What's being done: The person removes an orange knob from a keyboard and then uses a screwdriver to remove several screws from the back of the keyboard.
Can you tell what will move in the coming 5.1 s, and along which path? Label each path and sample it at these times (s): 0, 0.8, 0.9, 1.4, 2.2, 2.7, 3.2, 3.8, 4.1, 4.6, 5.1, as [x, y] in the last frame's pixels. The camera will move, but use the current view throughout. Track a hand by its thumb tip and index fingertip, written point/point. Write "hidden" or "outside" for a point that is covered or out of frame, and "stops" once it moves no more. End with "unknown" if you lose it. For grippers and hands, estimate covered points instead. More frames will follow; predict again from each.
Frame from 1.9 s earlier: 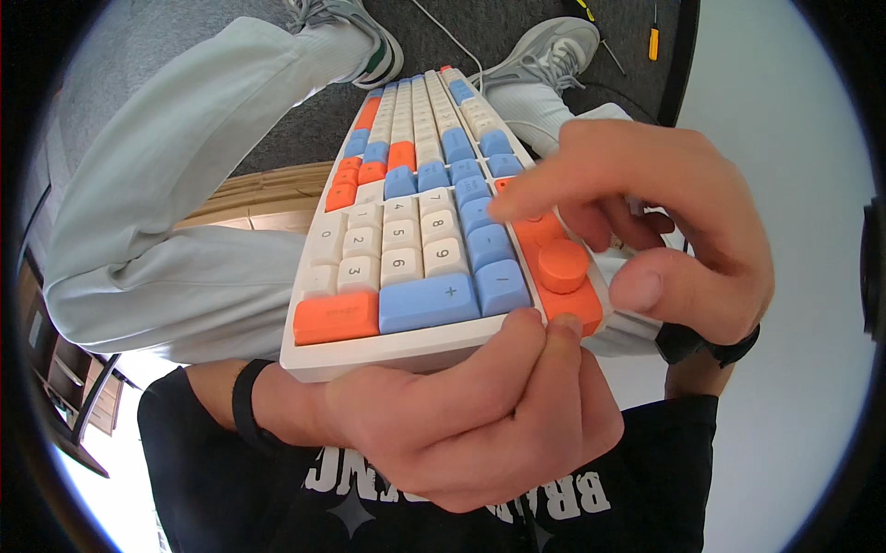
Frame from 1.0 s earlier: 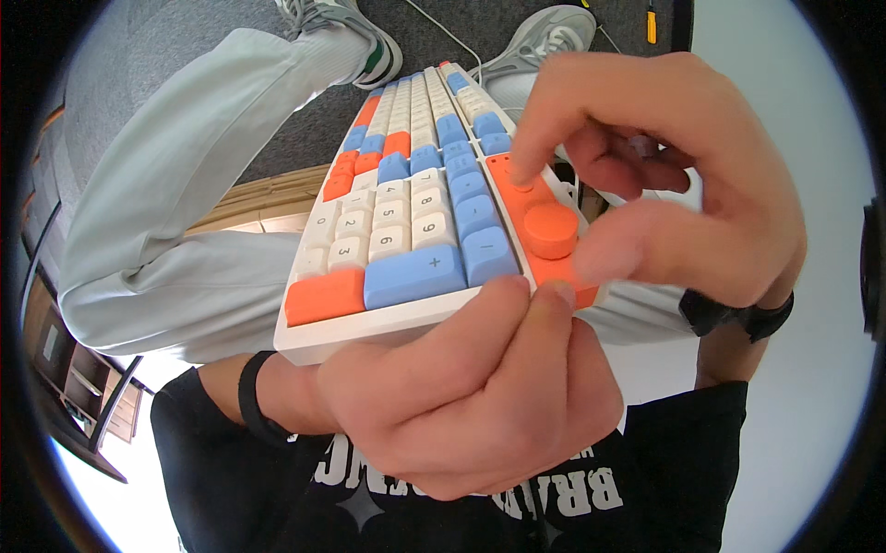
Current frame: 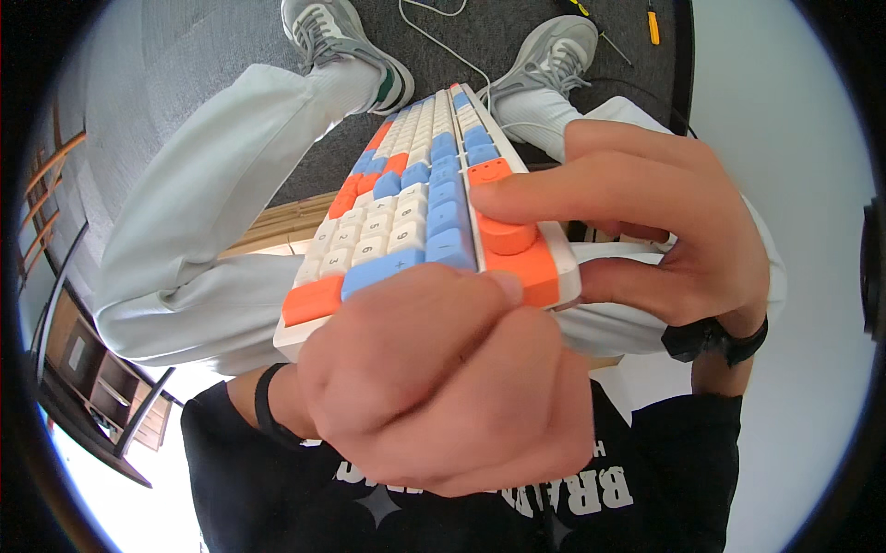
white keyboard with orange and blue keys: [418, 196] [454, 149] [453, 149] [457, 158] [369, 160] [355, 165] [336, 206] [345, 216] [318, 201] [321, 180] [296, 173]
left hand: [512, 308]/[558, 348] [502, 279]/[498, 187] [503, 280]/[499, 190] [483, 288]/[476, 211] [356, 288]/[267, 180] [418, 314]/[336, 198] [445, 359]/[334, 235] [331, 407]/[270, 281] [274, 289]/[238, 256] [229, 273]/[197, 234] [206, 268]/[180, 230]
right hand: [577, 282]/[500, 204] [556, 280]/[512, 177] [556, 283]/[512, 179] [551, 262]/[499, 173] [470, 191]/[428, 132] [502, 195]/[445, 139] [488, 356]/[430, 267] [447, 298]/[408, 265] [444, 192]/[421, 147] [452, 126]/[449, 95] [440, 117]/[436, 95]

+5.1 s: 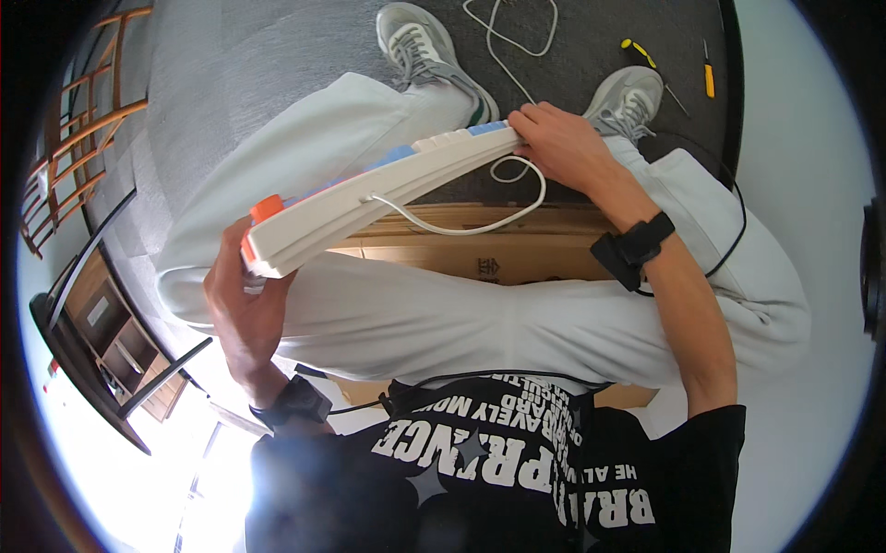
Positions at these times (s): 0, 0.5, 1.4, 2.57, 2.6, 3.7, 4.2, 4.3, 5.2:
white keyboard with orange and blue keys: [390, 182] [404, 185] [395, 162] [412, 181] [409, 179] [399, 190] [401, 195] [396, 190] [383, 169]
small clear plastic piece: hidden hidden [578, 89] [546, 140] [546, 141] [500, 166] [498, 165] [518, 150] [530, 121]
left hand: [287, 257]/[266, 214] [341, 280]/[286, 183] [295, 241]/[263, 175] [319, 290]/[271, 217] [312, 284]/[264, 213] [324, 284]/[270, 208] [335, 288]/[276, 208] [327, 281]/[268, 204] [273, 255]/[232, 194]
right hand: [521, 150]/[520, 129] [529, 149]/[528, 131] [573, 101]/[549, 80] [557, 145]/[552, 137] [556, 144]/[552, 136] [519, 166]/[506, 145] [525, 169]/[506, 158] [535, 151]/[519, 139] [539, 117]/[537, 108]

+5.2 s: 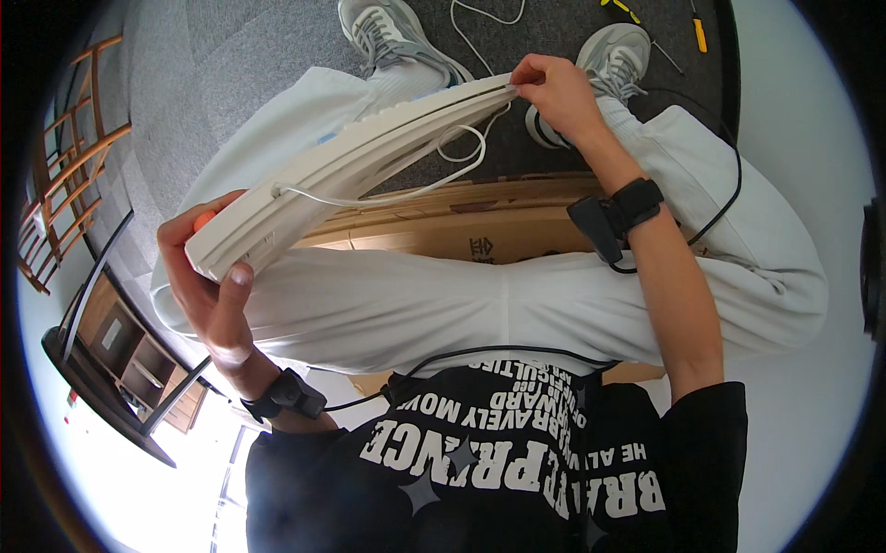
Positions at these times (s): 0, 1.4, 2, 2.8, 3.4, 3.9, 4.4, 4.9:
white keyboard with orange and blue keys: [353, 159] [376, 191] [364, 171] [348, 151] [311, 125] hidden hidden outside
left hand: [246, 261]/[204, 207] [304, 315]/[236, 242] [281, 301]/[227, 226] [227, 241]/[199, 197] [122, 274]/[132, 221] unknown
right hand: [518, 86]/[516, 78] [541, 97]/[532, 92] [541, 74]/[545, 76] [515, 97]/[502, 71] [555, 26]/outside unknown

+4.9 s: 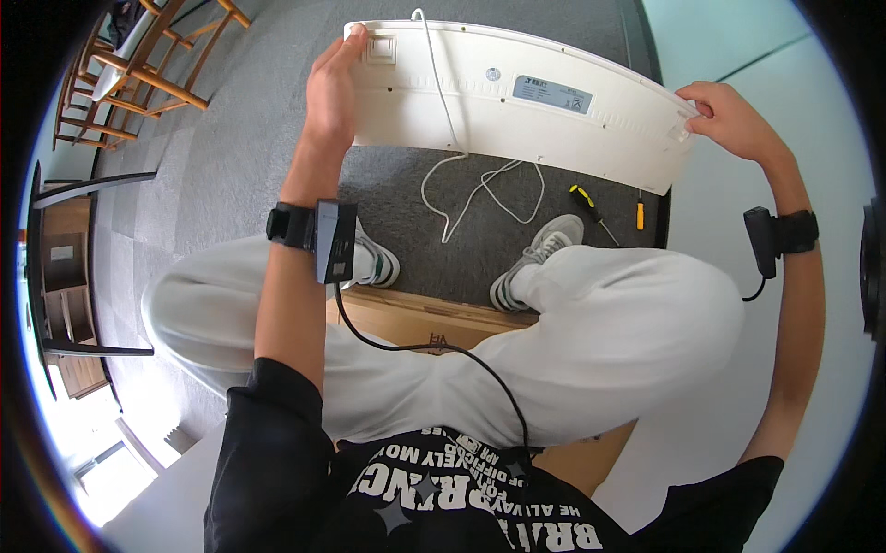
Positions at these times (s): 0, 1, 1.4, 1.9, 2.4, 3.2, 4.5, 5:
white keyboard with orange and blue keys: [519, 101] [438, 85] [435, 82] [429, 82] [429, 129] [435, 224] [462, 210] [461, 210]
white keyboard cable: [446, 241] [452, 182] [452, 169] [473, 145] [457, 54] [464, 115] stops
left hand: [354, 29]/[379, 40] [320, 58]/[335, 62] [317, 64]/[333, 64] [316, 64]/[333, 64] [333, 95]/[347, 99] [338, 174]/[352, 180] [378, 171]/[383, 173] [376, 173]/[381, 175]
right hand: [693, 128]/[681, 104] [497, 199]/[493, 192] [501, 191]/[499, 184] [529, 156]/[525, 150] [653, 18]/[656, 16] [559, 144]/[554, 139] [546, 175]/[550, 175] [543, 169]/[546, 164]

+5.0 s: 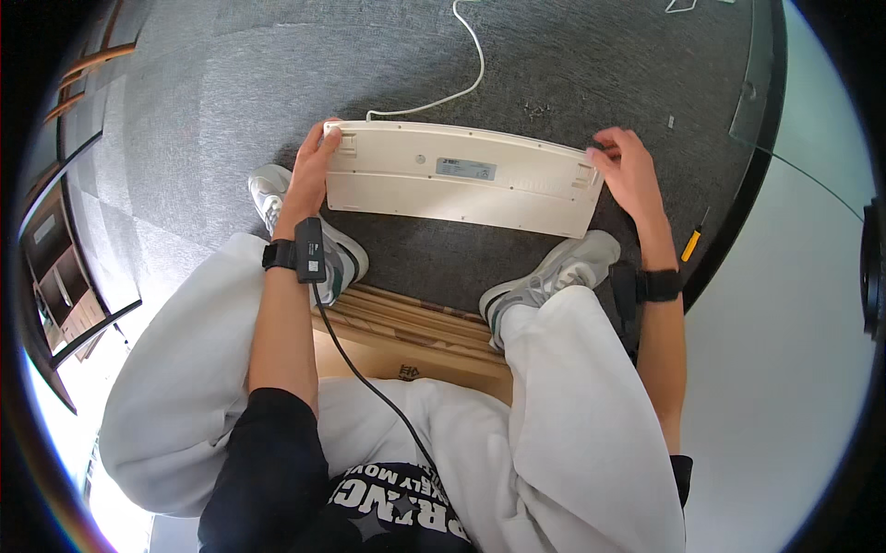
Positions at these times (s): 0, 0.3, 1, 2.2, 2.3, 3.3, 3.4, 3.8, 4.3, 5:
black and yellow screwdriver: [642, 229] [642, 229] [642, 229] [642, 229] [642, 229] [642, 229] [642, 229] [642, 229] [642, 229] [719, 224]
small dark screw: hidden hidden hidden hidden hidden [571, 201] [566, 206] [547, 211] [521, 198] [579, 163]
left hand: [335, 128]/[346, 125] [334, 128]/[344, 123] [335, 125]/[339, 128] [416, 157]/[406, 129] [438, 169]/[433, 139] [513, 185]/[514, 159] [535, 199]/[536, 175] [545, 216]/[544, 207] [517, 198]/[510, 195] [566, 161]/[574, 157]
right hand: [593, 151]/[599, 141] [584, 101]/[594, 98] [619, 169]/[615, 156] [595, 187]/[583, 163] [597, 190]/[584, 163] [575, 202]/[573, 197] [567, 203]/[568, 197] [552, 210]/[555, 207] [629, 210]/[641, 195] [778, 260]/[777, 235]

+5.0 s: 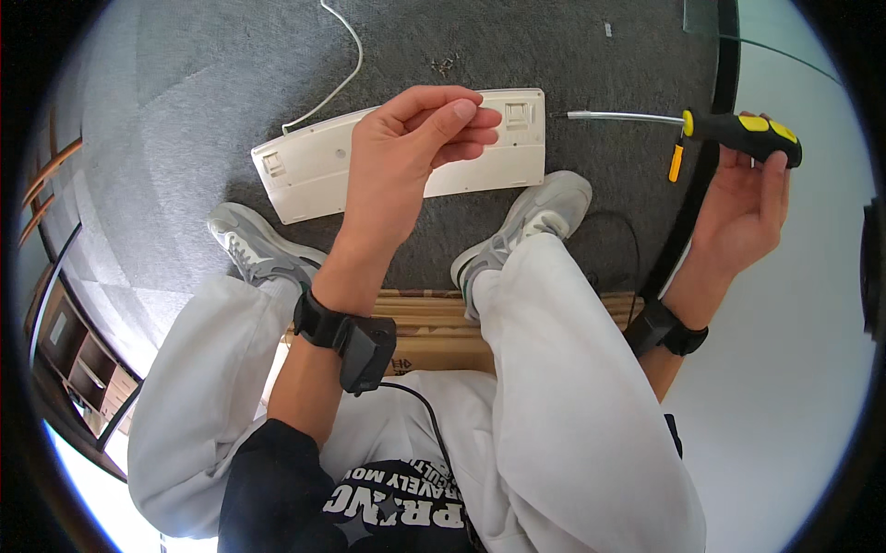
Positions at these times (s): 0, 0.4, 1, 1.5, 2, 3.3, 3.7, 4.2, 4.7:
black and yellow screwdriver: [688, 124] [662, 121] [660, 124] [645, 121] [628, 130] [665, 143] [663, 146] [653, 141] [644, 136]
small dark screw: [479, 101] [499, 108] [498, 105] [488, 101] [488, 119] [522, 113] [520, 117] [519, 111] [529, 104]
left hand: [460, 105]/[473, 97] [481, 110]/[491, 97] [485, 108]/[491, 93] [475, 107]/[476, 91] [485, 109]/[486, 92] [507, 116]/[528, 116] [507, 116]/[527, 111] [507, 119]/[525, 110] [262, 142]/[234, 144]
right hand: [775, 155]/[766, 124] [762, 171]/[744, 127] [759, 175]/[746, 133] [740, 164]/[728, 130] [715, 151]/[703, 126] [740, 177]/[726, 140] [738, 179]/[728, 144] unknown

